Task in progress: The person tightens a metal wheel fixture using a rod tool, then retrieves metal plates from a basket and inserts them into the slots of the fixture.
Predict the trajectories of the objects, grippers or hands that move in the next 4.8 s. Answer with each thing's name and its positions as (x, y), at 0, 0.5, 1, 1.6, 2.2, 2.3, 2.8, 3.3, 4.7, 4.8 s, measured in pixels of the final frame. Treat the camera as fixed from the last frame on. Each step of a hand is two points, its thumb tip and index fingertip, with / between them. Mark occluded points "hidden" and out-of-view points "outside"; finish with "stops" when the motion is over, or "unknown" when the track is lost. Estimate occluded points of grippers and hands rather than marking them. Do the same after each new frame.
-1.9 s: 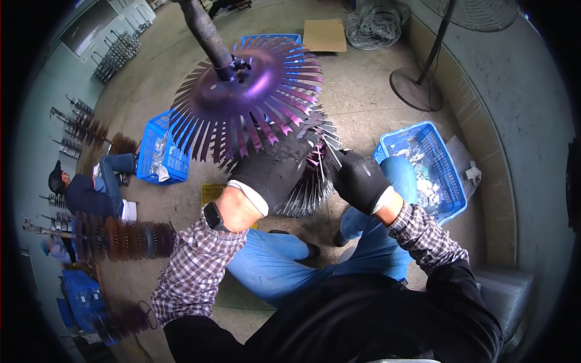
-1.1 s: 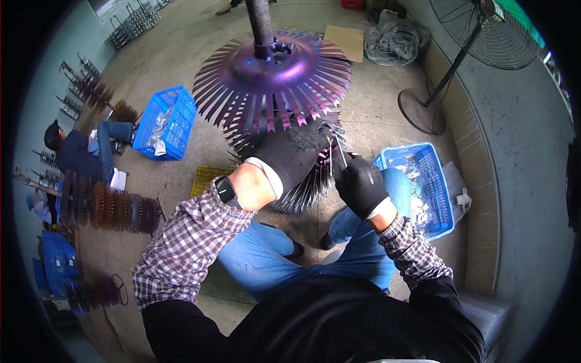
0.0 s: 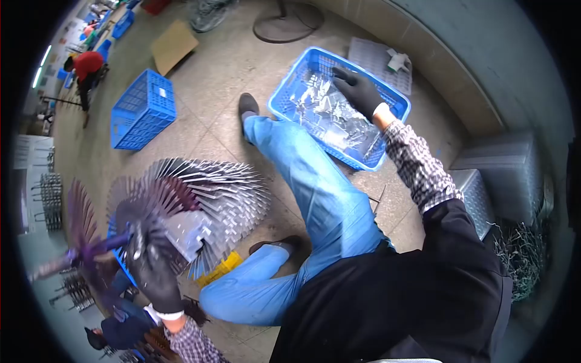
purple multi-tier slotted wheel fixture: (168, 222) (162, 220) (162, 216) (150, 220) (133, 239) (133, 239) (133, 239) (146, 229) (133, 228) (132, 229)
flat silver metal plate: hidden hidden (341, 123) (339, 93) (193, 276) (214, 279) (197, 193) (192, 201) (179, 207) (177, 208)
flat silver metal plate: hidden hidden (341, 125) (337, 96) (194, 287) (206, 298) (183, 307) (212, 279) (197, 272) (198, 270)
left hand: (155, 253)/(144, 233) (150, 258)/(141, 239) (152, 259)/(142, 239) (146, 257)/(140, 235) (200, 309)/(186, 290) (208, 311)/(191, 292) (159, 301)/(155, 285) (179, 289)/(175, 275) (178, 256)/(161, 228) (180, 255)/(161, 227)
right hand: (336, 88)/(334, 76) (330, 122)/(336, 112) (348, 118)/(356, 124) (364, 91)/(363, 100) (209, 278)/(206, 267) (217, 285)/(210, 272) (200, 195)/(214, 194) (197, 205)/(205, 197) (189, 216)/(182, 209) (189, 218)/(180, 210)

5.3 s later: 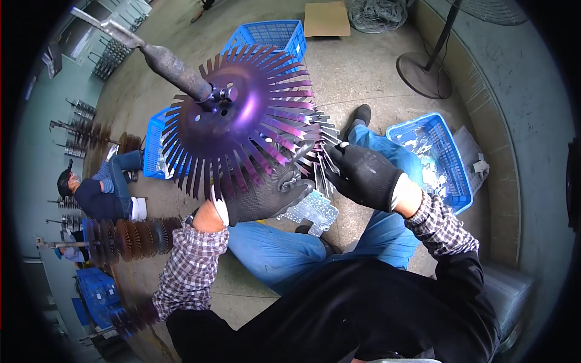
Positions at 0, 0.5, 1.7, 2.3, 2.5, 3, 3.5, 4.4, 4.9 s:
purple multi-tier slotted wheel fixture: (256, 129) (257, 133) (303, 125) (299, 124) (298, 123) (267, 132) (258, 133) (318, 137) (400, 153)
flat silver metal plate: (310, 211) (311, 189) (345, 147) (346, 150) (345, 150) (334, 146) (331, 147) hidden hidden
left hand: (306, 183)/(310, 153) (272, 172)/(286, 156) (302, 164)/(313, 137) (297, 163)/(309, 137) (302, 161)/(313, 135) (290, 165)/(303, 138) (286, 160)/(297, 131) (286, 170)/(289, 134) (243, 180)/(244, 158)
right hand: (336, 171)/(329, 153) (344, 182)/(331, 146) (354, 154)/(351, 153) (348, 158)/(341, 142) (346, 160)/(339, 144) (339, 158)/(334, 144) (337, 159)/(336, 148) (424, 168)/(418, 124) (429, 193)/(402, 176)

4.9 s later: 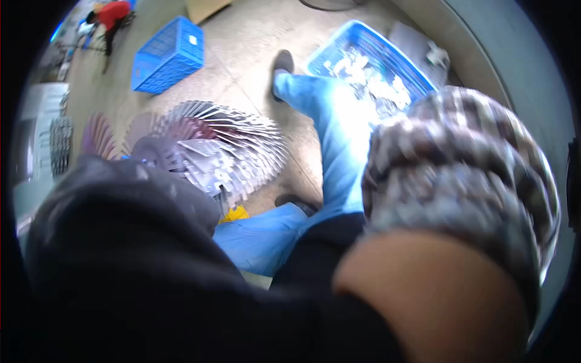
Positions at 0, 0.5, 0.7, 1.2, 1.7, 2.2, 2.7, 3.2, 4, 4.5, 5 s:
purple multi-tier slotted wheel fixture: (172, 159) (185, 131) (178, 147) (179, 150) (174, 157) (157, 167) (157, 167) (157, 167) (157, 167) (157, 167) (155, 177)
flat silver metal plate: hidden hidden hidden hidden (395, 100) (383, 54) (213, 172) (240, 210) (256, 199) (224, 94) (206, 124)
flat silver metal plate: hidden hidden hidden hidden hidden (379, 60) (215, 185) (239, 218) (268, 226) (197, 232) (197, 217)
flat silver metal plate: hidden hidden hidden hidden hidden (377, 67) (217, 194) (239, 221) (269, 231) (198, 236) (199, 220)
left hand: (158, 219)/(147, 202) (153, 206)/(147, 192) (152, 218)/(147, 207) (156, 215)/(149, 201) (153, 212)/(149, 200) (168, 226)/(162, 214) (207, 234)/(208, 210) (223, 229)/(222, 209) (257, 247)/(247, 216) (197, 237)/(188, 202) (181, 235)/(174, 211)
right hand: (248, 176)/(225, 162) (396, 102)/(396, 96) (399, 119)/(399, 117) (396, 120)/(398, 119) (405, 100)/(411, 102) (404, 59)/(396, 65) (229, 175)/(241, 185) (244, 190)/(217, 167) (281, 204)/(275, 201) (232, 103)/(243, 106) (213, 126)/(215, 121)

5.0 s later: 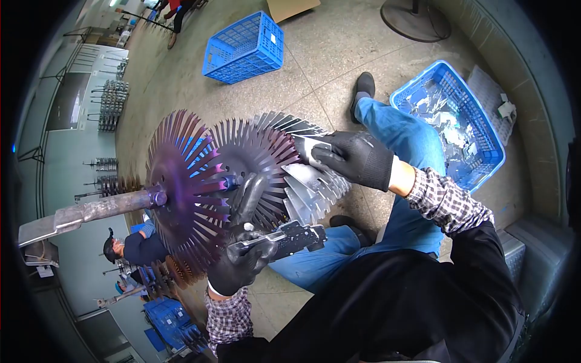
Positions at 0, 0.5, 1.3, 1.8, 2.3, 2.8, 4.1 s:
flat silver metal plate: (286, 240) (289, 221) (303, 209) (302, 211) (313, 209) hidden (296, 188)
flat silver metal plate: (288, 243) (291, 225) (304, 212) (303, 214) (315, 212) hidden (296, 193)
left hand: (265, 253)/(262, 229) (277, 233)/(272, 223) (297, 210)/(271, 163) (296, 213)/(276, 164) (304, 202)/(289, 159) unknown
right hand: (323, 156)/(321, 148) (324, 167)/(309, 148) (319, 168)/(300, 151) (321, 158)/(320, 154) (322, 165)/(322, 159) (328, 166)/(319, 157) (332, 178)/(311, 132)

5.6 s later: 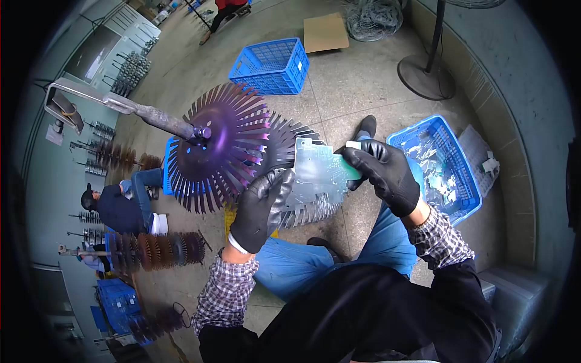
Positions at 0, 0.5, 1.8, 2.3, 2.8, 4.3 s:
flat silver metal plate: (321, 172) (353, 194) (355, 139) (360, 142) (354, 143) (309, 154)
flat silver metal plate: (316, 177) (310, 224) (250, 191) (249, 185) (237, 182) (236, 185)
left hand: (284, 178)/(291, 172) (292, 221)/(303, 204) (215, 191)/(212, 172) (201, 139)/(228, 137) (200, 138)/(221, 132) (182, 163)/(193, 145)
right hand: (352, 151)/(343, 152) (355, 196)/(363, 193) (360, 139)/(359, 145) (365, 142)/(364, 148) (359, 143)/(359, 152) (315, 167)/(315, 154)

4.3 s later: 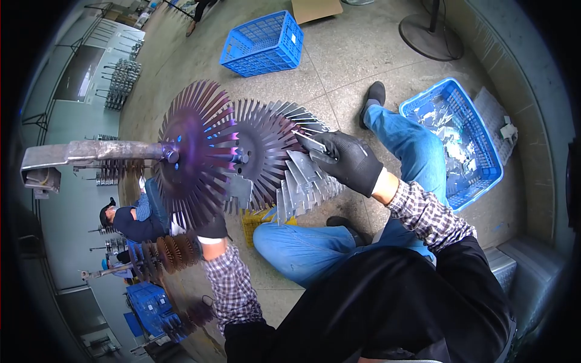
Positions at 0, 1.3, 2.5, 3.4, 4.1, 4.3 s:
left hand: (176, 179)/(182, 160) (264, 138)/(255, 127) (272, 176)/(267, 154) (231, 213)/(216, 187) (218, 197)/(213, 177) (212, 195)/(209, 179)
right hand: (320, 160)/(319, 144) (312, 157)/(317, 154) (319, 164)/(306, 145) (358, 154)/(349, 139) (332, 160)/(316, 140) (336, 160)/(319, 139)

